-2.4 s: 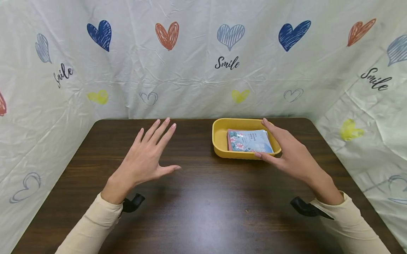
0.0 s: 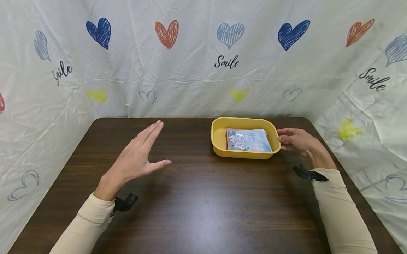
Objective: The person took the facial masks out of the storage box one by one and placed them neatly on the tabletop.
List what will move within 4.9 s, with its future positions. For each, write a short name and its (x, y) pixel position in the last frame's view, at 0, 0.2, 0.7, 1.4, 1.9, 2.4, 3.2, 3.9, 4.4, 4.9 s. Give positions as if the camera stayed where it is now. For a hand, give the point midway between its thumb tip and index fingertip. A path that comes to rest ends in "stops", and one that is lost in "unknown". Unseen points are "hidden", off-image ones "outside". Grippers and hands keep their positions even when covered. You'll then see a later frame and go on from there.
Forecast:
left hand: (171, 144) (170, 143) (168, 138) (184, 131) (198, 124) (219, 120) (243, 121) (247, 126) stops

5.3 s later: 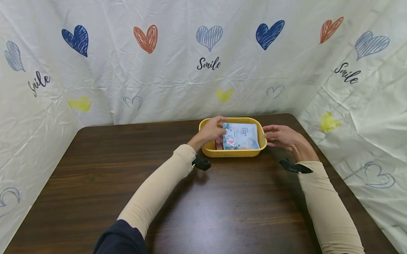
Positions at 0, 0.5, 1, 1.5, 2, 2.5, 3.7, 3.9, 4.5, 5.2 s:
blue floral facial mask packet: (240, 136) (240, 136) (234, 133) (223, 128) (200, 119) (177, 118) (142, 137) (139, 139) (136, 141) (134, 144)
left hand: (233, 126) (235, 129) (229, 123) (218, 119) (192, 112) (169, 111) (134, 128) (131, 130) (125, 133) (121, 134)

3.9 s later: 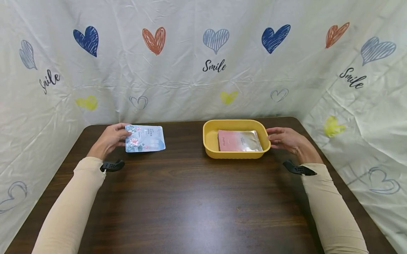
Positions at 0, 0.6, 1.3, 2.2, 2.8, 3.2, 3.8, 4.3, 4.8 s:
left hand: (136, 130) (130, 133) (126, 133) (157, 118) (181, 114) (195, 114) (214, 117) (226, 121) (230, 123)

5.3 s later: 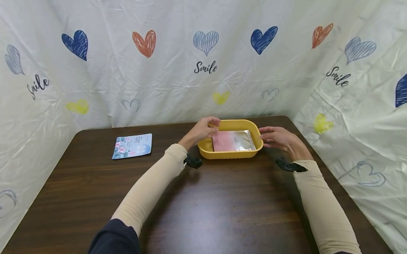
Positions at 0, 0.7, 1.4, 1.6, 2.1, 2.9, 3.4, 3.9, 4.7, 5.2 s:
pink and silver facial mask packet: (233, 141) (233, 141) (234, 140) (234, 140) (235, 138) (234, 138) (233, 137) (231, 136) (222, 131) (210, 127)
left hand: (225, 127) (228, 129) (227, 130) (227, 129) (230, 128) (229, 134) (229, 132) (227, 129) (215, 124) (203, 121)

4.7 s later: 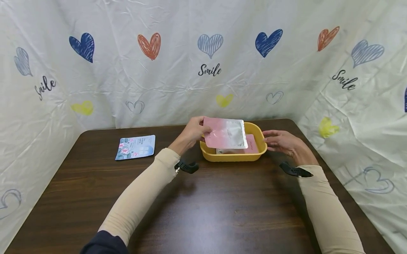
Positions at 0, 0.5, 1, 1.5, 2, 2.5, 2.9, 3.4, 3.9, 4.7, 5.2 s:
pink and silver facial mask packet: (225, 133) (213, 130) (201, 125) (183, 125) (170, 128) (172, 135) (174, 138) (175, 140) (177, 141) stops
left hand: (218, 127) (206, 123) (191, 120) (173, 121) (161, 124) (162, 129) (165, 132) (167, 132) (163, 133) (161, 131) (169, 123)

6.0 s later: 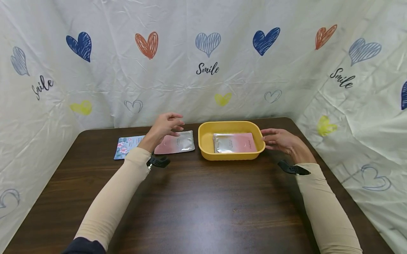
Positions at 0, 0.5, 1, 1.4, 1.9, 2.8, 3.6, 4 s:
left hand: (188, 119) (205, 120) (218, 123) (225, 125) (227, 128) (228, 131) stops

